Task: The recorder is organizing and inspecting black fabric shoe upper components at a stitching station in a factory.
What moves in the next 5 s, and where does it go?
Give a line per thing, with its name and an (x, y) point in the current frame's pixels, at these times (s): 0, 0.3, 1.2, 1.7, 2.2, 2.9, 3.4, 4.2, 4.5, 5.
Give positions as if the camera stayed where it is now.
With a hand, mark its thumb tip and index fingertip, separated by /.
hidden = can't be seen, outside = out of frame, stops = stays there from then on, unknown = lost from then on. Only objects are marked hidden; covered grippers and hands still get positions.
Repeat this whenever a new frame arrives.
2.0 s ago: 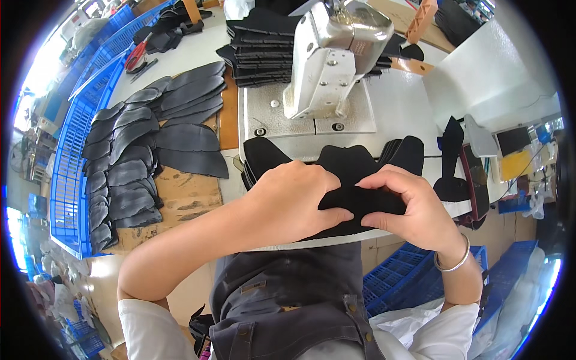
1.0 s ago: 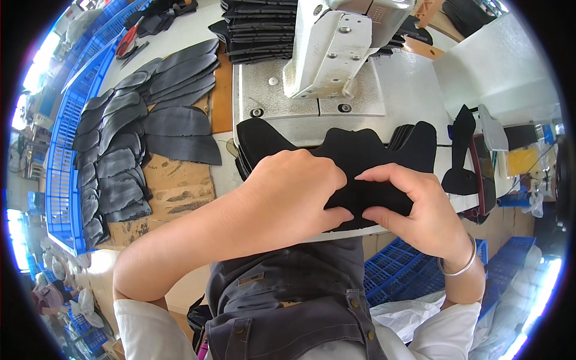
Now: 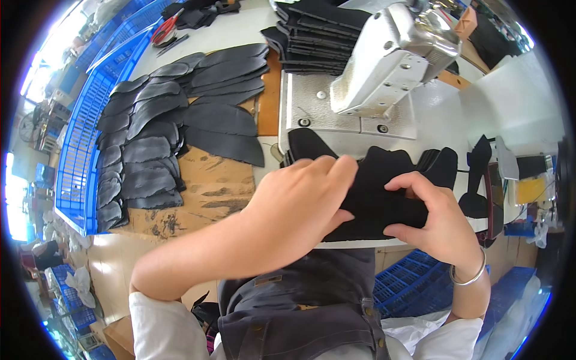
black wavy shoe upper panel: (373, 182) (373, 182) (373, 182) (376, 192) (201, 29) (348, 22) (364, 27) (335, 15) stops
small black oval reinforcement piece: (371, 208) (392, 205) (387, 204) (377, 214) (189, 19) hidden hidden hidden hidden hidden
small black oval reinforcement piece: (220, 118) (220, 118) (220, 118) (220, 118) (220, 118) (220, 118) (220, 118) (235, 126) (211, 117) (128, 85)
left hand: (341, 218)/(336, 199) (367, 259)/(382, 208) (358, 242)/(397, 217) (353, 250)/(337, 195) (115, 105)/(120, 54) (321, 51)/(357, 7) (332, 70)/(357, 33) (247, 128)/(250, 112) (226, 103)/(224, 98) (105, 56)/(155, 62)
right hand: (388, 232)/(395, 188) (396, 223)/(404, 190) (422, 213)/(437, 200) (415, 225)/(414, 195) (431, 215)/(443, 176) (410, 207)/(406, 181) (413, 207)/(407, 180) (284, 181)/(268, 161) (278, 178)/(263, 158) (285, 162)/(269, 127)

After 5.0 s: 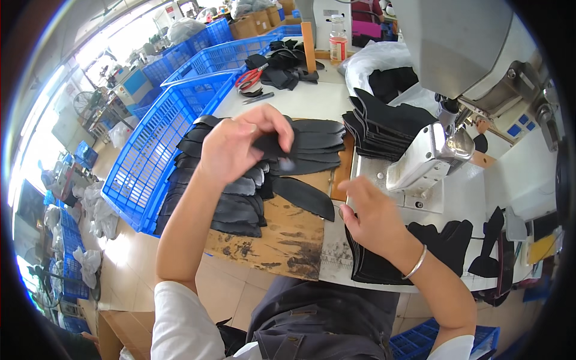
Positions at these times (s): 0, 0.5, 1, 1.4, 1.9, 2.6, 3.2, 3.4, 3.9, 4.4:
small black oval reinforcement piece: (270, 147) (408, 261) (422, 262) (422, 264) (421, 264) (412, 262) (408, 264) (412, 264) (420, 263) (422, 259)
left hand: (249, 113)/(280, 131) (395, 270)/(403, 245) (407, 277)/(394, 258) (409, 278)/(394, 257) (409, 278)/(392, 261) (393, 270)/(380, 259) (389, 272)/(383, 257) (383, 277)/(403, 248) (389, 297)/(418, 274) (392, 292)/(421, 270)
right hand: (345, 221)/(340, 194) (419, 270)/(421, 263) (426, 276)/(434, 268) (426, 278)/(437, 269) (426, 280)/(438, 266) (416, 284)/(437, 265) (417, 285)/(437, 264) (415, 284)/(436, 263) (438, 271)/(448, 271) (442, 273)/(461, 260)

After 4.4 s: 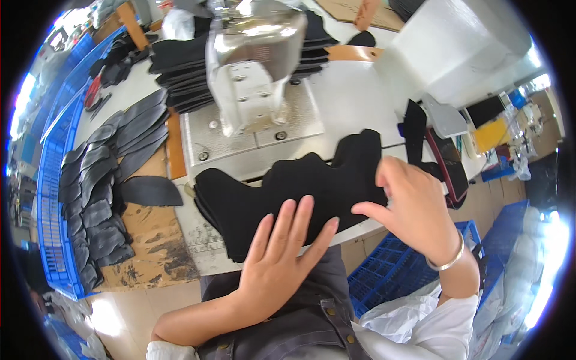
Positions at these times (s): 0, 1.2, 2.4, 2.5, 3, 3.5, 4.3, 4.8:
black wavy shoe upper panel: (300, 191) (230, 17) (203, 42) stops
small black oval reinforcement piece: (151, 191) (151, 191) (123, 194) (210, 225) (304, 220) (307, 216) (300, 218) (302, 220)
left hand: (308, 253)/(329, 219) (193, 39)/(200, 14) (126, 193)/(138, 188) (165, 239)/(175, 217) (281, 238)/(252, 235) (290, 235)/(256, 236) (279, 230)/(254, 230) (278, 238)/(259, 232)
right hand: (362, 212)/(383, 189) (339, 219)/(322, 202) (283, 239)/(271, 174) (252, 260)/(230, 161) (336, 227)/(339, 205) (329, 227)/(339, 199) (324, 231)/(347, 203) (326, 231)/(343, 199)

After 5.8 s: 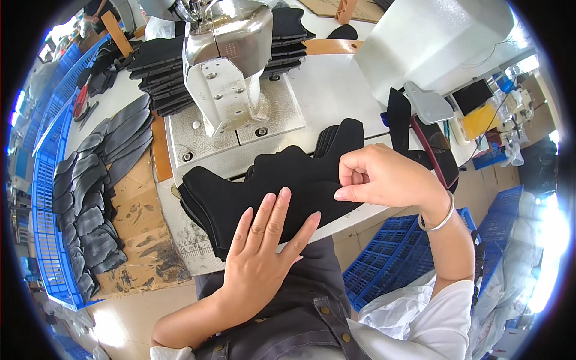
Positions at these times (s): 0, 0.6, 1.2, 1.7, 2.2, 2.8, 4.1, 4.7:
black wavy shoe upper panel: (283, 180) (283, 180) (283, 180) (285, 177) (101, 16) (182, 41) stops
small black oval reinforcement piece: (301, 200) (302, 200) (307, 204) (292, 215) hidden hidden hidden hidden
small black oval reinforcement piece: (89, 180) (89, 180) (89, 180) (89, 180) (89, 180) (89, 180) (89, 180) (98, 199)
bunch of overlapping dark grey oval pieces: (97, 232) (97, 232) (97, 232) (97, 232) (97, 232) (94, 226) (117, 223) (122, 230)
left hand: (294, 258)/(319, 214) (277, 247)/(314, 213) (307, 254)/(291, 196) (247, 235)/(226, 191) (82, 52)/(81, 38) (128, 260)/(115, 232) (148, 250)/(140, 247) (93, 206)/(88, 207)
right hand: (337, 196)/(353, 190) (338, 197)/(353, 189) (320, 225)/(309, 171) (352, 189)/(341, 153) (324, 197)/(308, 171) (318, 222)/(295, 210) (195, 279)/(173, 266) (217, 296)/(192, 288)

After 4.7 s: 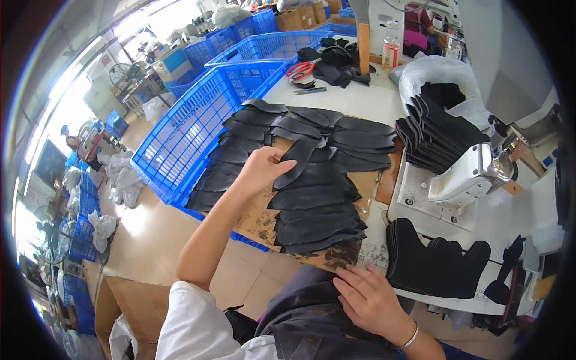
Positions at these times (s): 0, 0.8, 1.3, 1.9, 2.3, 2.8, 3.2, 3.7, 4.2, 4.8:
small black oval reinforcement piece: (295, 161) (349, 312) (431, 280) (436, 281) (437, 282) (439, 281) (431, 282) (431, 282) (442, 280) (434, 279)
left hand: (288, 162)/(278, 157) (361, 307)/(375, 266) (425, 282)/(419, 278) (424, 288)/(411, 273) (425, 290)/(413, 276) (424, 288)/(413, 275) (416, 281)/(406, 272) (412, 281)/(406, 271) (403, 315)/(440, 282) (402, 303)/(438, 289)
right hand: (343, 300)/(337, 283) (381, 294)/(359, 273) (447, 287)/(456, 287) (442, 299)/(458, 272) (441, 296)/(457, 273) (438, 298)/(458, 267) (434, 298)/(458, 260) (434, 298)/(457, 261) (456, 286)/(463, 265) (452, 293)/(463, 270)

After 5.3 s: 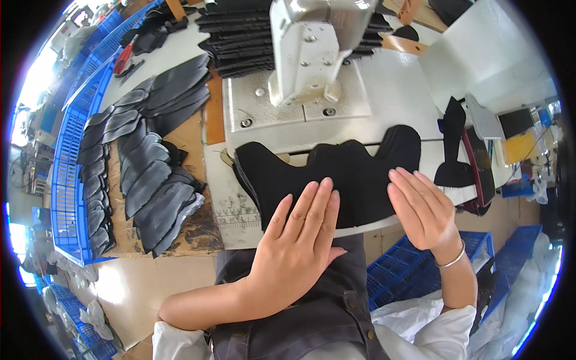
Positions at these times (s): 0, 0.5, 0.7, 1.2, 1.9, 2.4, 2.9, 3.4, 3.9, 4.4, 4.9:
black wavy shoe upper panel: (337, 180) (104, 27) outside (252, 5) (252, 5) (252, 5) (252, 5) (252, 5) (252, 5) hidden hidden
small black oval reinforcement piece: (180, 224) (180, 224) (180, 224) (180, 224) (178, 235) (183, 232) (98, 251) (237, 292) (347, 202) (347, 203) (341, 201)
left hand: (328, 249)/(333, 197) (72, 72)/(78, 41) outside (185, 179)/(184, 165) (195, 208)/(195, 195) (192, 201)/(190, 198) (61, 256)/(70, 256) (237, 298)/(210, 282) (332, 210)/(315, 192) (338, 217)/(318, 195) (333, 215)/(309, 198)
right hand: (397, 200)/(395, 185) (345, 217)/(348, 174) (342, 213)/(343, 173) (350, 212)/(348, 185) (227, 229)/(211, 208) (222, 233)/(210, 205) (219, 230)/(205, 207) (267, 291)/(224, 252) (360, 217)/(370, 195) (360, 219)/(372, 199) (356, 218)/(369, 195)

